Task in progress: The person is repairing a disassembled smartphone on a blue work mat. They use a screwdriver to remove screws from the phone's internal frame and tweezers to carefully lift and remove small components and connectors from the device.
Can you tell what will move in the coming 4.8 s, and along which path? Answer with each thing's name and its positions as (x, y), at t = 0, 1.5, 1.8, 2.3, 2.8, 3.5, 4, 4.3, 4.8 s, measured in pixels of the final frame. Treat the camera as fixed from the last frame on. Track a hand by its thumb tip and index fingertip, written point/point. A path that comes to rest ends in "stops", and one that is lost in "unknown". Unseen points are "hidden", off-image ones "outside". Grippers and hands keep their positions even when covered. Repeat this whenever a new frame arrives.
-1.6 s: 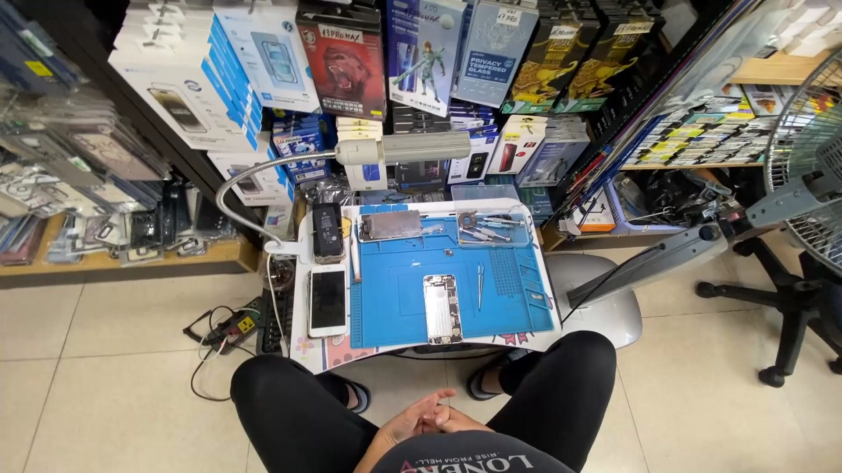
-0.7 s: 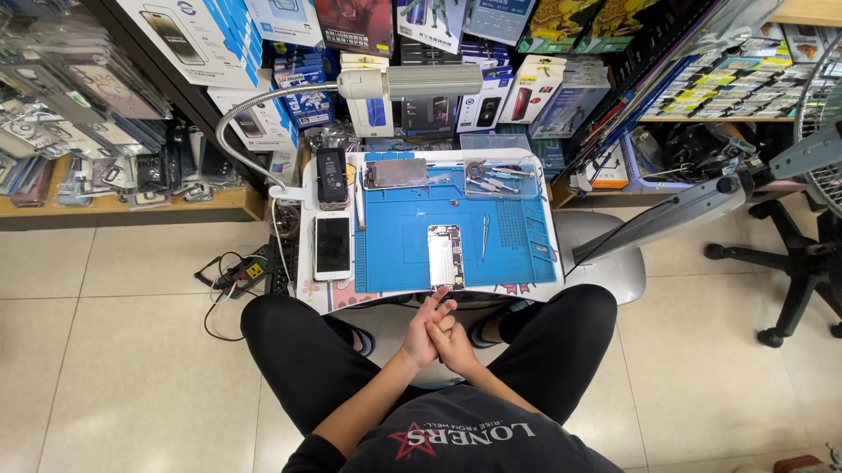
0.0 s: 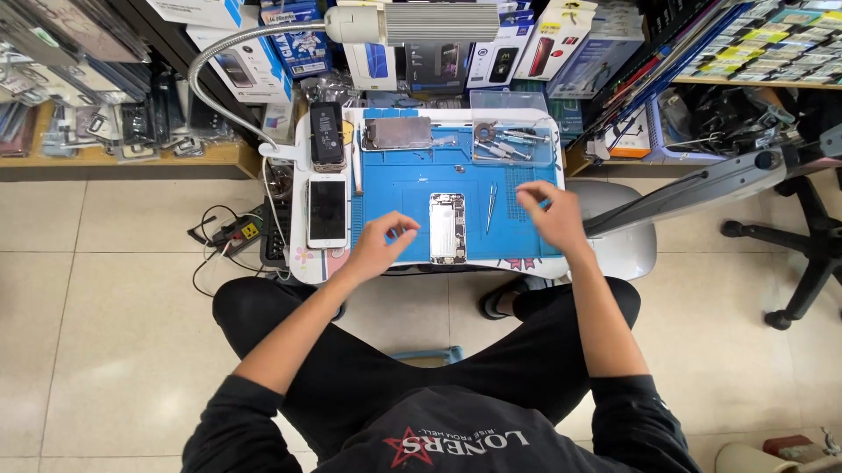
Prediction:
silver precision screwdriver: hidden (512, 118) (497, 161) (482, 172) (476, 160) (484, 155) (477, 168) (470, 170) (461, 177)
left hand: (415, 236)/(418, 231) (383, 180)/(404, 167) (392, 187)/(405, 173) (393, 187)/(404, 171) (400, 184)/(403, 178) (405, 175)/(398, 180) (418, 177)/(427, 181) stops
right hand: (516, 193)/(514, 190) (517, 116)/(515, 114) (501, 152)/(500, 149) (475, 171)/(476, 169) (469, 160)/(468, 164) (481, 150)/(476, 156) (454, 166)/(457, 167) (450, 169)/(451, 168) (442, 177)/(444, 174)

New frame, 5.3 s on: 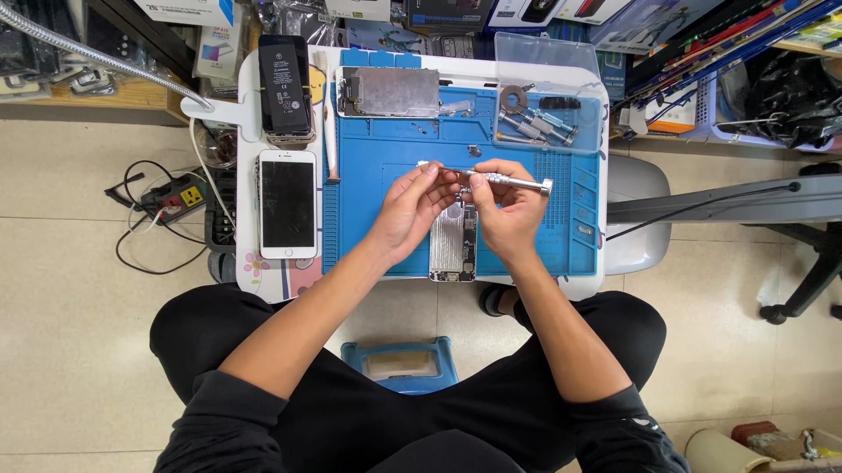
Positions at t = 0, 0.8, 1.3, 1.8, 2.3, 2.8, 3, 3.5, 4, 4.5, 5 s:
silver precision screwdriver: (504, 180) (519, 171) (476, 175) (468, 178) (466, 179) (463, 178) (461, 178) (450, 181) (448, 179) (456, 176) (452, 184)
left hand: (433, 166)/(445, 166) (432, 173)/(437, 167) (434, 219)/(427, 187) stops
right hand: (473, 175)/(476, 170) (492, 164)/(488, 165) (456, 179)/(461, 181) (451, 183)/(455, 183) (449, 184)/(452, 184) (447, 184)/(450, 184) (446, 186)/(451, 186) (438, 188)/(436, 167) (439, 186)/(435, 158) (444, 173)/(443, 156) (441, 178)/(432, 158)

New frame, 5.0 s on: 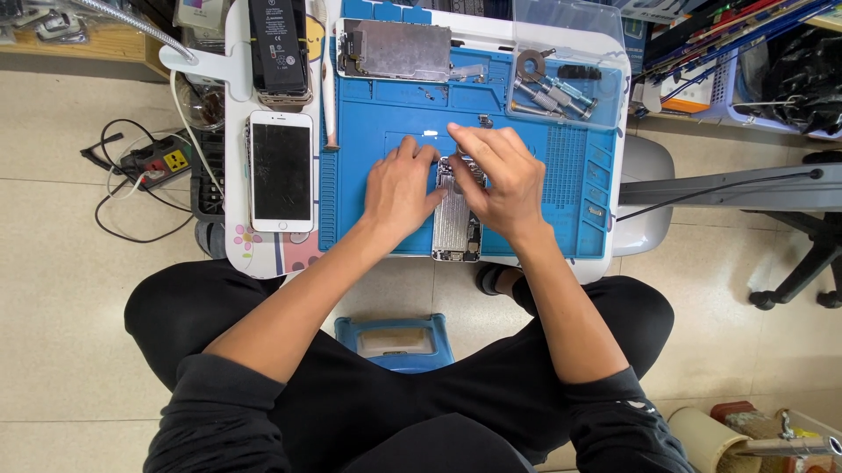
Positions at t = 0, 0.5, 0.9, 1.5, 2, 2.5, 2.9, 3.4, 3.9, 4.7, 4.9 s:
silver precision screwdriver: (466, 156) (464, 155) (466, 154) (472, 157) (473, 155) (470, 155) (473, 149) (571, 122) (602, 73) (601, 71) (609, 72)
right hand: (454, 150)/(446, 127) (459, 148)/(447, 130) (457, 148)/(448, 134) (461, 146)/(458, 128) (462, 146)/(453, 130) (460, 144)/(454, 131) (473, 147)/(465, 128) (582, 116)/(592, 110) (628, 95)/(626, 76) (627, 85)/(625, 74) (633, 84)/(629, 75)

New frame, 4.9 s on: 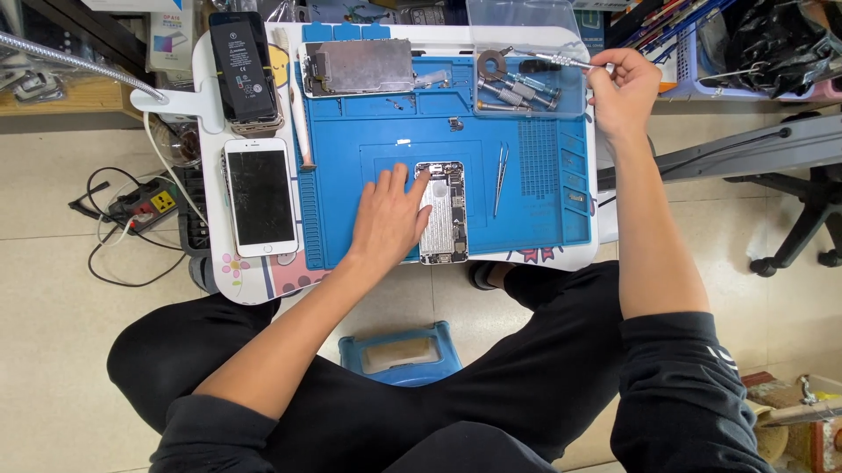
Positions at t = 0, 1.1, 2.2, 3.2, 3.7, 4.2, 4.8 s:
silver precision screwdriver: (568, 62) (546, 80) stops
curved metal tweezers: (500, 180) (500, 180) (495, 158) (500, 159) (474, 154) (464, 161) (452, 161)
small silver metal bracket: (403, 141) (403, 141) (403, 141) (425, 154) (438, 162) (426, 167) hidden
left hand: (427, 204)/(424, 171) (430, 205)/(429, 172) (409, 158)/(405, 150) (401, 134)/(394, 139) (434, 161)/(426, 166) (418, 171)/(411, 169) (423, 197)/(419, 178)
right hand: (593, 70)/(588, 62) (553, 100)/(547, 99) (493, 168)/(500, 161) (499, 166)/(500, 152) (447, 162)/(441, 159) (444, 167)/(440, 166) (437, 173)/(436, 171)

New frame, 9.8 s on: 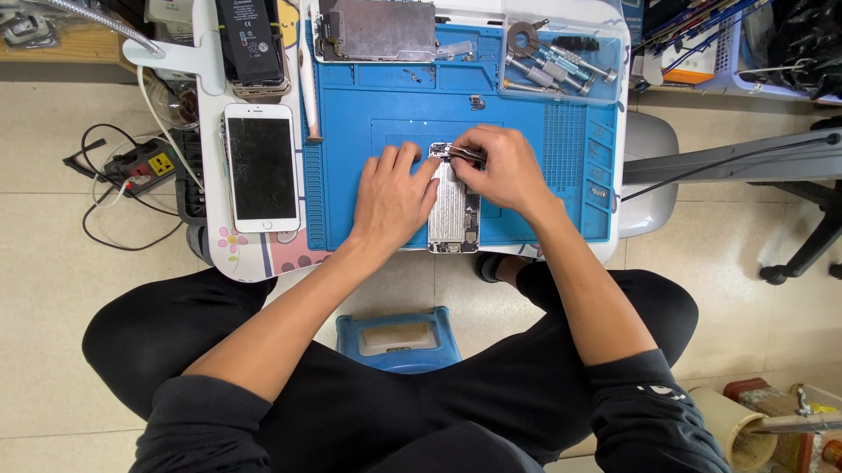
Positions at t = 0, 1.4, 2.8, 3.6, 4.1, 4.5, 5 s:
curved metal tweezers: (470, 155) (494, 126) (474, 120) (472, 121) (485, 116) (490, 120) (510, 117)
left hand: (435, 180)/(433, 167) (435, 179)/(432, 162) (416, 145)/(404, 122) (416, 146)/(404, 123) (414, 135)/(420, 121) (423, 143)/(433, 138) (425, 137)/(434, 135)
right hand: (457, 160)/(453, 153) (485, 132)/(488, 105) (451, 121)/(445, 115) (448, 123)/(445, 117) (459, 120)/(453, 114) (462, 124)/(457, 119) (475, 124)/(472, 118)

